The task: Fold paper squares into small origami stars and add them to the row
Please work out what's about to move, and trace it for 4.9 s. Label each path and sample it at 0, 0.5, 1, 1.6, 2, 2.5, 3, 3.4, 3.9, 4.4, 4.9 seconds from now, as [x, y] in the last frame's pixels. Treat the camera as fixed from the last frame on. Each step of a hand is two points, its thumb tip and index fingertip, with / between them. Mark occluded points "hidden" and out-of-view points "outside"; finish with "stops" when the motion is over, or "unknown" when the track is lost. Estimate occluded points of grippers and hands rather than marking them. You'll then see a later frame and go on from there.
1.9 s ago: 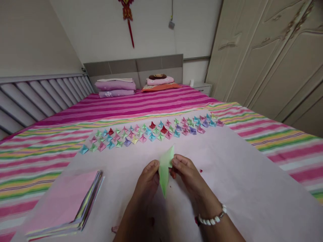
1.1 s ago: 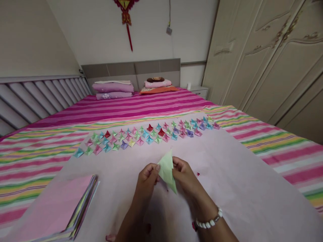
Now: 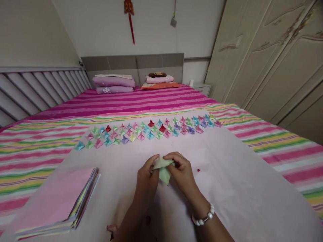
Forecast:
light green folded paper: [163, 168] [165, 165] [171, 172] [170, 181] [174, 175] [174, 169] [171, 172] [166, 170] [163, 166] [167, 166] [170, 159]
left hand: [159, 168]/[159, 155] [161, 166]/[162, 156] [160, 164]/[170, 164] [169, 166]/[167, 173] [167, 165]/[164, 177] [163, 162]/[162, 150] [168, 168]/[167, 161] [163, 163]/[162, 163] [159, 160]/[158, 160] [160, 158]/[164, 159] [158, 159]/[153, 149]
right hand: [169, 164]/[163, 159] [171, 161]/[167, 159] [172, 157]/[170, 161] [167, 163]/[169, 168] [171, 158]/[175, 163] [174, 156]/[178, 160] [171, 158]/[174, 162] [175, 149]/[167, 151] [169, 159]/[164, 150] [168, 162]/[167, 157] [173, 158]/[174, 154]

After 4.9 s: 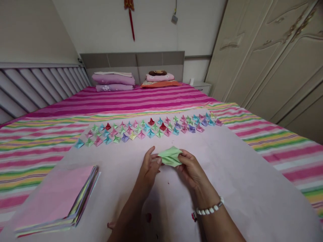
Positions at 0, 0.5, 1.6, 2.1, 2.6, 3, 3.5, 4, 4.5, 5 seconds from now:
light green folded paper: [171, 157] [168, 158] [163, 156] [163, 158] [165, 159] [166, 158] [166, 158] [164, 158] [164, 163] [166, 166]
left hand: [159, 157]/[154, 147] [167, 169]/[166, 157] [163, 163]/[162, 155] [158, 166]/[160, 153] [163, 169]/[164, 157] [163, 163]/[163, 155] [160, 160]/[161, 162] [160, 160]/[161, 155] stops
right hand: [174, 156]/[175, 152] [172, 158]/[171, 154] [171, 158]/[171, 152] [169, 162]/[168, 159] [170, 160]/[170, 161] [170, 161]/[169, 161] [169, 162]/[169, 161] [175, 157]/[167, 158] [166, 163]/[168, 159] [165, 163]/[165, 152]

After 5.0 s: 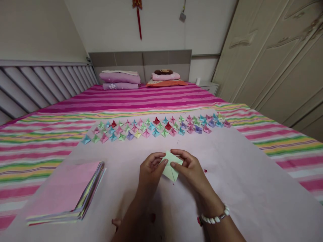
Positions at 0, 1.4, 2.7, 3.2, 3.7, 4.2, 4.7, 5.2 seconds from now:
light green folded paper: [172, 166] [168, 161] [169, 167] [171, 159] [172, 157] [172, 155] [171, 158] [170, 160]
left hand: [168, 160]/[165, 156] [169, 160]/[169, 156] [167, 158]/[167, 160] [166, 160]/[160, 150] [171, 166]/[168, 154] [167, 162]/[166, 156] [170, 165]/[168, 155] [170, 162]/[171, 161]
right hand: [170, 162]/[171, 152] [170, 165]/[172, 147] [165, 168]/[170, 170] [170, 162]/[170, 161] [171, 163]/[170, 161] [173, 160]/[172, 157] [171, 162]/[172, 160] [171, 163]/[174, 162]

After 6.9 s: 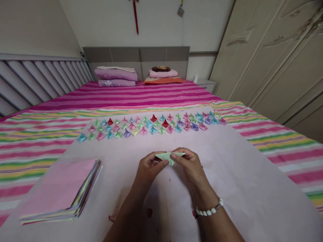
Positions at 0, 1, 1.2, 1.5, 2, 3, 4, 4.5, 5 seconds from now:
light green folded paper: [170, 157] [169, 161] [170, 161] [169, 160] [166, 159] [169, 162] [168, 155] [164, 153] [160, 154]
left hand: [168, 161]/[167, 156] [163, 158]/[169, 150] [163, 158]/[168, 150] [164, 157]/[166, 149] [169, 161]/[164, 148] [174, 168]/[164, 146] [166, 163]/[170, 155] [165, 158]/[167, 156] [164, 156]/[162, 157]
right hand: [170, 155]/[172, 156] [171, 156]/[170, 158] [172, 155]/[170, 159] [169, 159]/[168, 156] [169, 159]/[163, 158] [174, 155]/[172, 153] [173, 152]/[171, 152] [168, 157]/[167, 155] [163, 164]/[165, 165]

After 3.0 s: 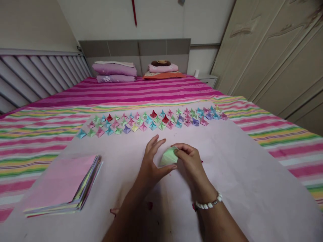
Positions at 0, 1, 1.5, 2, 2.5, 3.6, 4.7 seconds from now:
light green folded paper: [169, 157] [168, 150] [164, 148] [160, 149] [161, 152] [165, 153] [167, 148]
left hand: [174, 162]/[164, 141] [166, 158]/[170, 150] [165, 153]/[167, 151] [164, 151]/[162, 152] [162, 150]/[161, 152] [167, 154]/[164, 145] [166, 153]/[161, 141]
right hand: [174, 150]/[172, 149] [173, 147]/[171, 147] [168, 152]/[167, 150] [163, 159]/[165, 160] [162, 161]/[168, 165] [163, 158]/[168, 164] [166, 156]/[170, 160]

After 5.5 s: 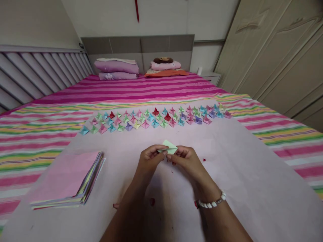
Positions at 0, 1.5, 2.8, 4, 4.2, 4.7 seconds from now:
left hand: [167, 152]/[168, 148] [167, 149]/[161, 140] [157, 141]/[165, 142] [169, 152]/[167, 153] [170, 153]/[167, 148] [166, 148]/[167, 152]
right hand: [167, 156]/[170, 159] [175, 146]/[175, 150] [174, 150]/[175, 149] [174, 152]/[173, 149] [170, 153]/[171, 150] [170, 150]/[172, 154]

